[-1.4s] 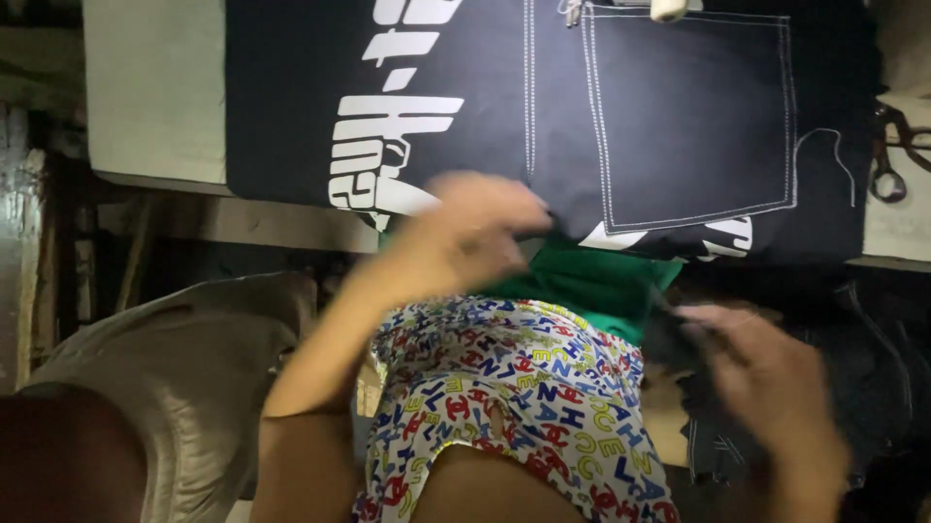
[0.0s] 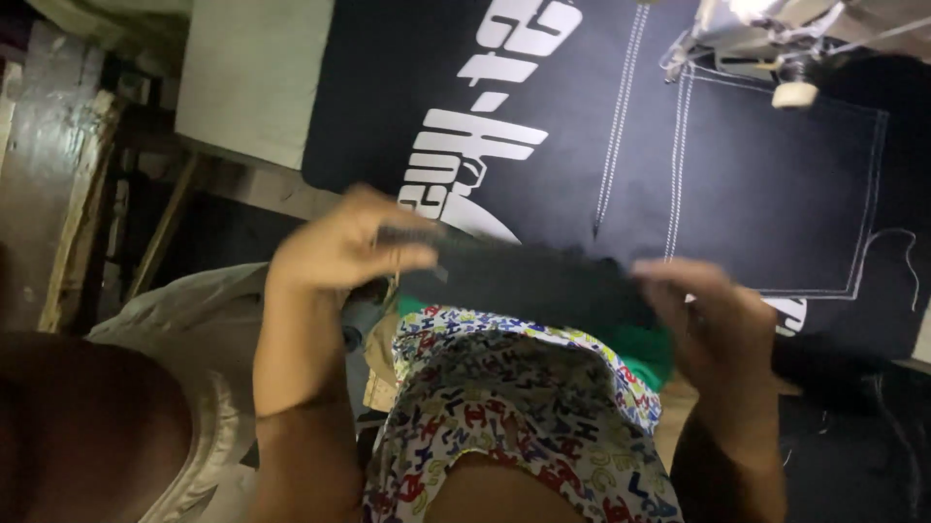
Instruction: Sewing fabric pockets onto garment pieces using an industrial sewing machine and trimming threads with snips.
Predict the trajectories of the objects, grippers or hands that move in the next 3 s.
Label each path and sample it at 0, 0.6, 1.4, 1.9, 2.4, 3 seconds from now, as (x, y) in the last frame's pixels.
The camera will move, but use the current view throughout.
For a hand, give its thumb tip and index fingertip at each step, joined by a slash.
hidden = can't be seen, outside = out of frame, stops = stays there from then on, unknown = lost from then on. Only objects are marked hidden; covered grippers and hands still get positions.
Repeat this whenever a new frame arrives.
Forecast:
black fabric pocket piece with stitched hem: (538, 283) (199, 194) (512, 173) (478, 168) (548, 195) (639, 225)
left hand: (432, 264)/(447, 254) (268, 153)/(261, 98) (552, 84)/(550, 28) (584, 171)/(582, 159) (495, 159)/(524, 101) (522, 155)/(549, 104)
right hand: (644, 286)/(645, 274) (731, 229)/(726, 216) (766, 180)/(800, 138) (625, 271)/(625, 261) (653, 236)/(656, 149) (673, 227)/(690, 169)

